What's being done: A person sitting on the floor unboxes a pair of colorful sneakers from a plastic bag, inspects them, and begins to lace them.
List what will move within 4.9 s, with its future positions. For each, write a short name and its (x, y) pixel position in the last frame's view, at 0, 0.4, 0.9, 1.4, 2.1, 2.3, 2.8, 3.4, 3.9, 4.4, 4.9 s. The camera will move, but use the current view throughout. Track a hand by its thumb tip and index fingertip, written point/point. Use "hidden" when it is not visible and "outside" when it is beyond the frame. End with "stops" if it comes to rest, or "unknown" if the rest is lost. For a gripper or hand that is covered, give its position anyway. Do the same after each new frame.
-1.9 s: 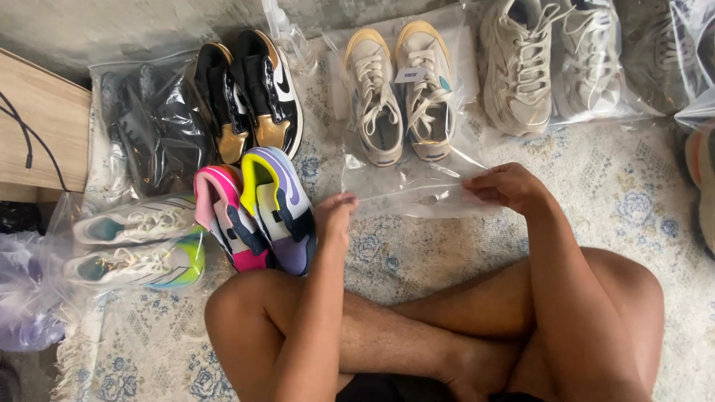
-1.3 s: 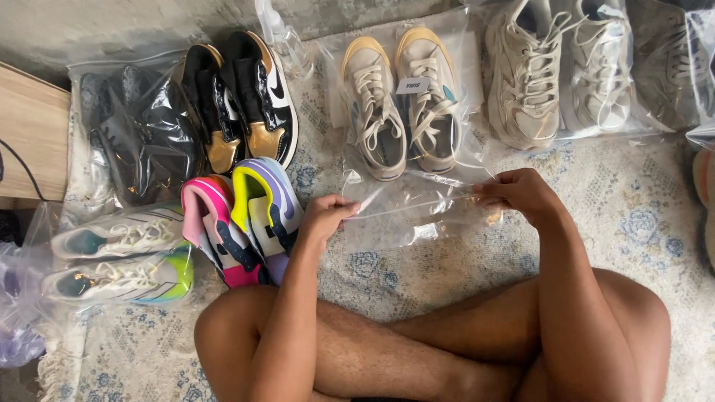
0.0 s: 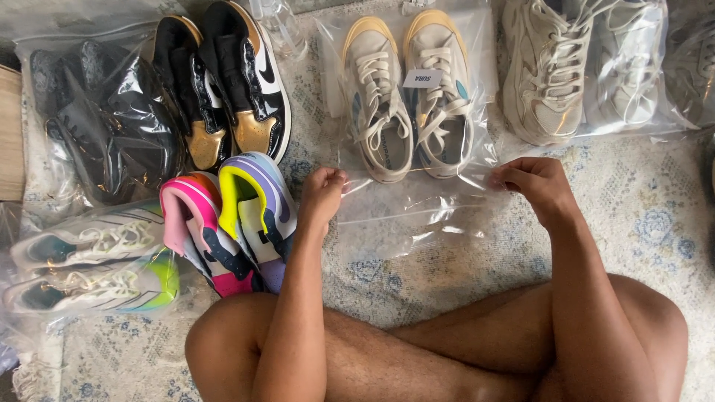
left hand: (340, 173)/(345, 175) (344, 159)/(345, 162) (344, 153)/(339, 151) (337, 156)/(336, 154) (342, 161)/(342, 162) (346, 163)/(344, 166) (339, 156)/(341, 158) (332, 153)/(326, 148) (342, 157)/(341, 152) (342, 151)/(340, 152) (330, 146)/(341, 159)
right hand: (501, 174)/(497, 174) (483, 159)/(478, 164) (483, 156)/(480, 145) (495, 153)/(487, 161) (487, 157)/(482, 162) (485, 151)/(477, 149) (493, 153)/(483, 164) (496, 150)/(491, 155) (489, 154)/(482, 163) (488, 153)/(481, 161) (493, 151)/(486, 155)

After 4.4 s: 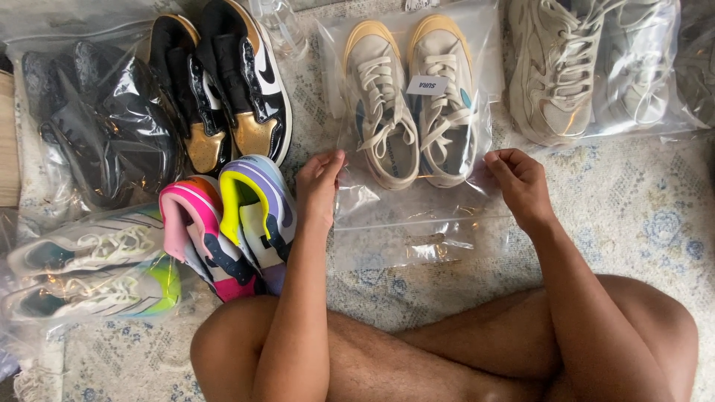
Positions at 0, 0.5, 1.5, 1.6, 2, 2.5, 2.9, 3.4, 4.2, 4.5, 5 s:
clear bag with beige sneakers: (417, 123) (415, 123) (422, 173) (426, 181) (435, 193) (452, 203) (446, 203) (438, 204) (432, 203) (431, 202) (415, 192)
left hand: (342, 153)/(340, 154) (330, 148)/(342, 162) (394, 245)/(387, 251) (399, 253)/(389, 258) (429, 272)/(418, 285) (461, 290)/(438, 297) (342, 160)/(332, 138) (328, 165)/(328, 166) (368, 157)/(359, 159) (350, 162)/(350, 192) (348, 186)/(353, 230)
right hand: (490, 154)/(483, 162) (495, 152)/(488, 156) (491, 180)/(506, 158) (488, 179)/(503, 159) (500, 164)/(510, 158) (514, 174)/(523, 183) (500, 198)/(530, 172) (484, 192)/(508, 168) (466, 267)/(493, 274) (467, 251)/(486, 227) (477, 184)/(498, 152)

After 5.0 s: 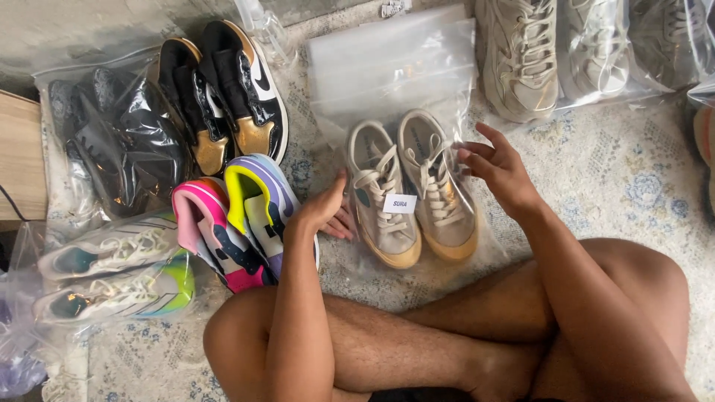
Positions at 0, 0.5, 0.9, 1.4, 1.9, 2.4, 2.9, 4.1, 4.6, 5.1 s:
clear bag with beige sneakers: (404, 170) (404, 169) (405, 168) (405, 166) (409, 168) (411, 159) (414, 142) (405, 153) (417, 156) (465, 134)
left hand: (342, 167)/(352, 213) (336, 168)/(342, 172) (332, 166)/(335, 168) (332, 158)/(332, 167) (317, 139)/(350, 172) (326, 134)/(354, 151) (374, 179)/(355, 144) (367, 147)/(360, 153) (381, 147)/(366, 153) (447, 143)/(422, 149)
right hand: (459, 154)/(477, 127) (474, 151)/(468, 154) (468, 147)/(463, 155) (474, 141)/(468, 146) (462, 126)/(456, 153) (468, 136)/(454, 147) (459, 160)/(471, 141) (451, 167)/(456, 134) (449, 150)/(461, 152) (515, 119)/(523, 126)

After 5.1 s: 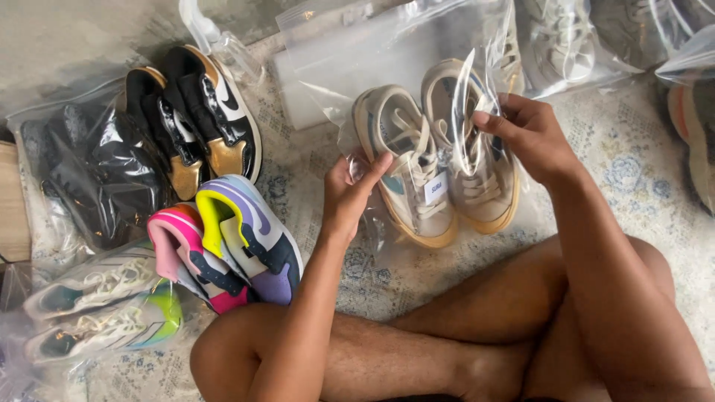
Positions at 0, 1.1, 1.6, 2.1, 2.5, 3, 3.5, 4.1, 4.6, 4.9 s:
clear bag with beige sneakers: (433, 134) (618, 142) (612, 147) (618, 144) (626, 137) (608, 131) stops
left hand: (400, 149)/(380, 157) (579, 141)/(563, 151) (577, 146)/(559, 165) (540, 179)/(536, 181) (514, 202)/(506, 209) (363, 199)/(328, 176) (358, 176)/(333, 149) (357, 174)/(340, 148) (372, 194)/(359, 171) (470, 276)/(455, 219)
right hand: (470, 117)/(480, 123) (674, 100)/(670, 99) (665, 109)/(679, 107) (576, 157)/(663, 85) (557, 162)/(641, 86) (456, 160)/(488, 96) (367, 186)/(370, 143) (364, 174)/(369, 137) (387, 174)/(371, 150) (458, 160)/(407, 138)

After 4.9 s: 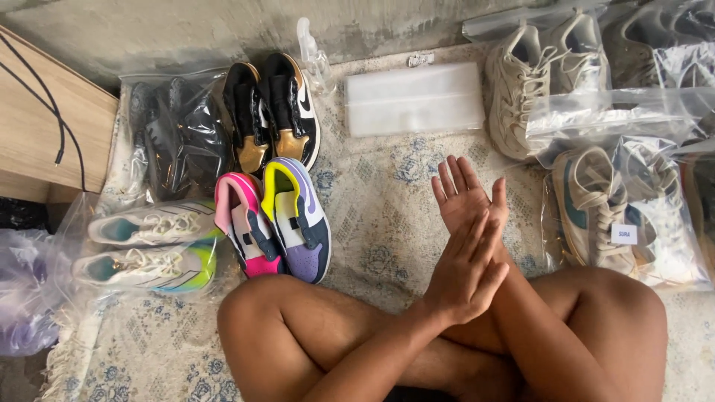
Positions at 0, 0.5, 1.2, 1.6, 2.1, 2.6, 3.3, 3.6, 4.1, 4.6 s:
left hand: (503, 259)/(497, 213) (397, 166)/(391, 145) (362, 165)/(384, 163) (348, 164)/(376, 195) (367, 161)/(404, 184) (367, 162)/(406, 185) (390, 174)/(419, 161) (438, 188)/(437, 154) (378, 175)/(367, 164) (278, 212)/(249, 211)
right hand: (500, 178)/(460, 154) (441, 188)/(395, 180) (382, 226)/(371, 211) (403, 228)/(421, 254) unknown

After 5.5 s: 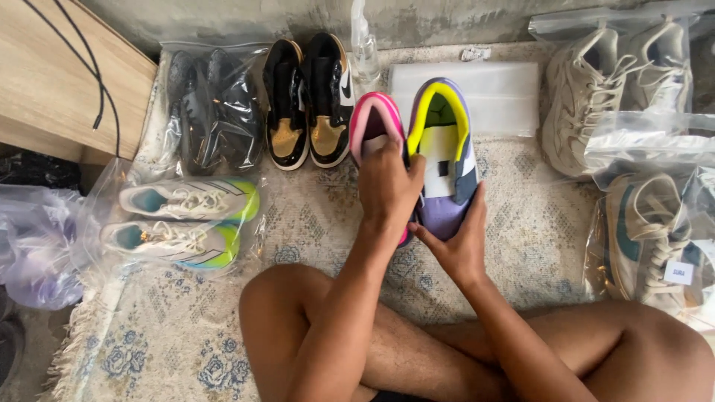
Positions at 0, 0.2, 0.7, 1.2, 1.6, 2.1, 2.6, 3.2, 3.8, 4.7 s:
pink and navy sneaker: (380, 165) (419, 142) (445, 127) (443, 131) (444, 130) (443, 124) (443, 124) (443, 124) (439, 137) (441, 128)
purple and neon yellow sneaker: (444, 156) (481, 143) (501, 127) (497, 129) (498, 129) (496, 125) (496, 125) (496, 125) (492, 135) (501, 122)
left hand: (417, 159)/(403, 160) (461, 139)/(447, 140) (484, 117)/(472, 114) (461, 200)/(420, 160) (463, 194)/(422, 165) (457, 216)/(423, 185) (451, 270)/(424, 207) (447, 276)/(414, 188) (457, 208)/(418, 150) (474, 184)/(433, 126)
right hand: (408, 227)/(479, 180) (449, 196)/(514, 163) (482, 171)/(528, 144) (466, 186)/(525, 160) (466, 186)/(522, 164) (464, 211)/(512, 188) (454, 273)/(492, 208) (458, 267)/(508, 199) (469, 209)/(523, 155) (480, 187)/(537, 125)

